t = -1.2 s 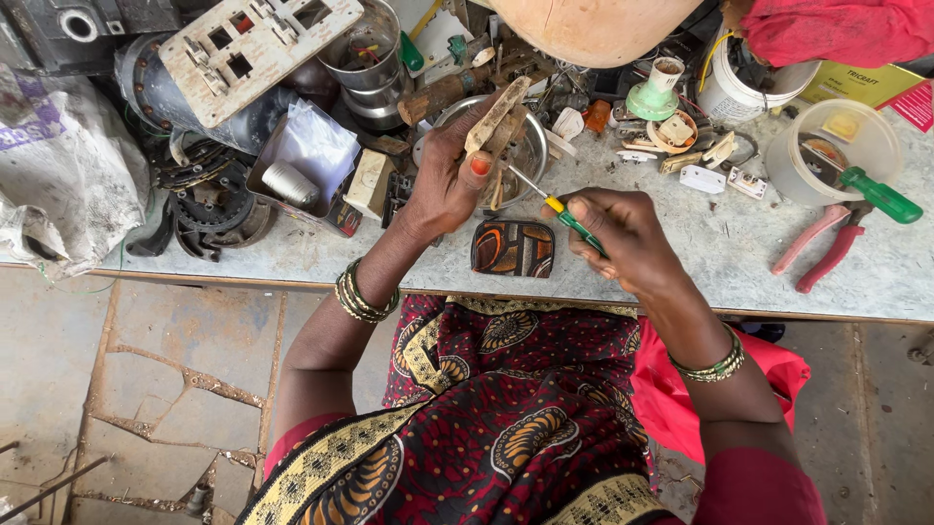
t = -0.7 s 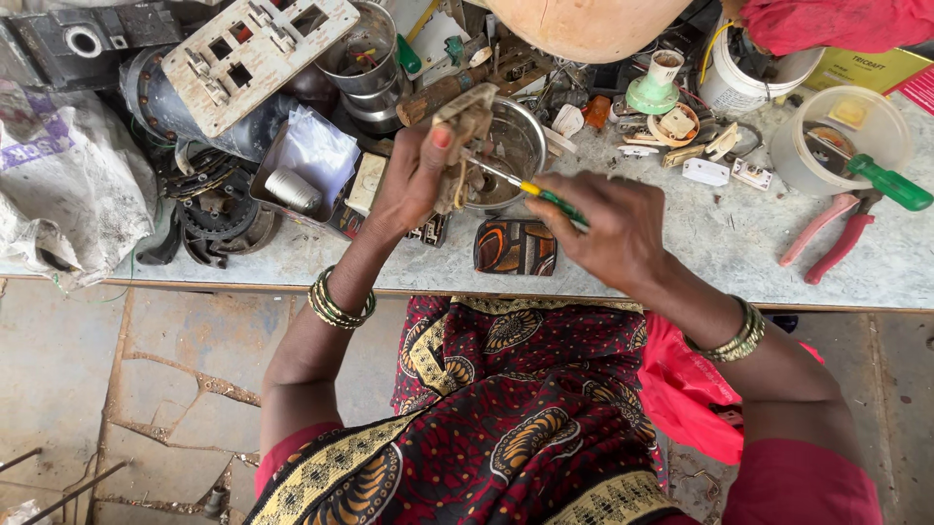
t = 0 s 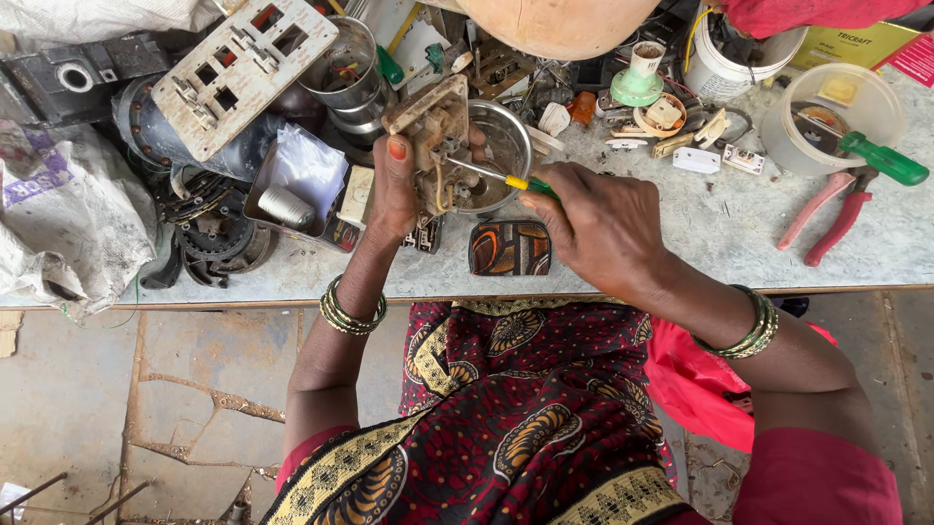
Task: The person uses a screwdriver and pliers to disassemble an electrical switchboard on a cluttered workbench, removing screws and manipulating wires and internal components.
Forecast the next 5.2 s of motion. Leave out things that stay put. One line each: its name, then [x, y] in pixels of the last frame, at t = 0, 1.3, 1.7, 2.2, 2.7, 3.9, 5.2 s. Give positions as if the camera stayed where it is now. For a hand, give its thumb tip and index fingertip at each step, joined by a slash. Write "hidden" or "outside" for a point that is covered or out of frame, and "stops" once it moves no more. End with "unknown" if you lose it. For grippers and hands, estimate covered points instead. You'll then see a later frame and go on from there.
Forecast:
dirty beige switch socket plate: [438, 141] [432, 147] [434, 146] [436, 144] [435, 156] [460, 170] [456, 186]
green screwdriver with yellow collar: [518, 182] [513, 187] [515, 181] [523, 181] [534, 176] [546, 202] [554, 207]
left hand: [393, 145]/[461, 115] [391, 156]/[455, 122] [391, 159]/[459, 124] [401, 165]/[461, 120] [365, 132]/[471, 118] [403, 174]/[491, 126] [503, 228]/[479, 114]
right hand: [528, 198]/[533, 175] [523, 197]/[524, 176] [525, 196]/[534, 169] [536, 203]/[538, 151] [529, 188]/[554, 182] [562, 209]/[557, 215] [560, 226]/[568, 196]

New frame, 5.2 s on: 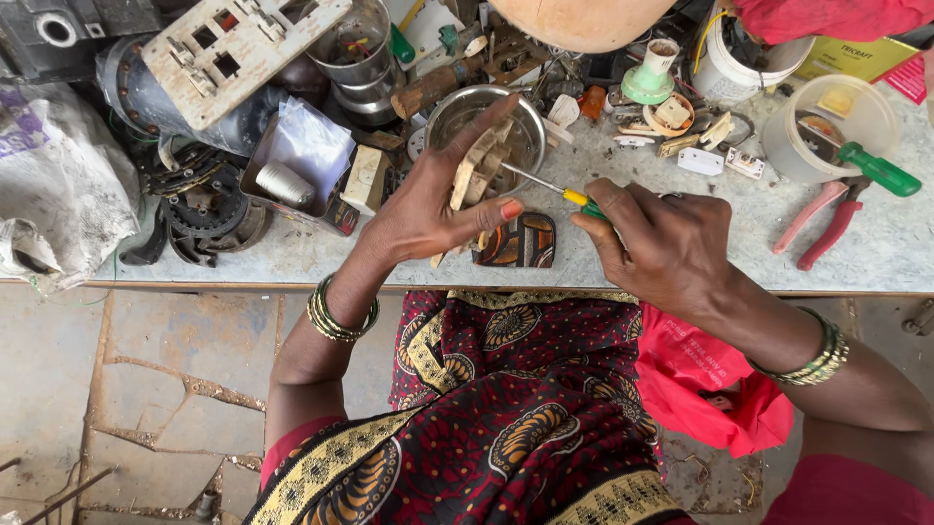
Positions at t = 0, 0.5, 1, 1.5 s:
dirty beige switch socket plate: [479, 169] [493, 174] stops
green screwdriver with yellow collar: [576, 198] [585, 216] [603, 209] [614, 202]
left hand: [525, 216]/[508, 97] [535, 253]/[519, 97] stops
right hand: [580, 219]/[592, 188] [584, 245]/[571, 224] [608, 226]/[603, 223] [607, 213]/[627, 191]

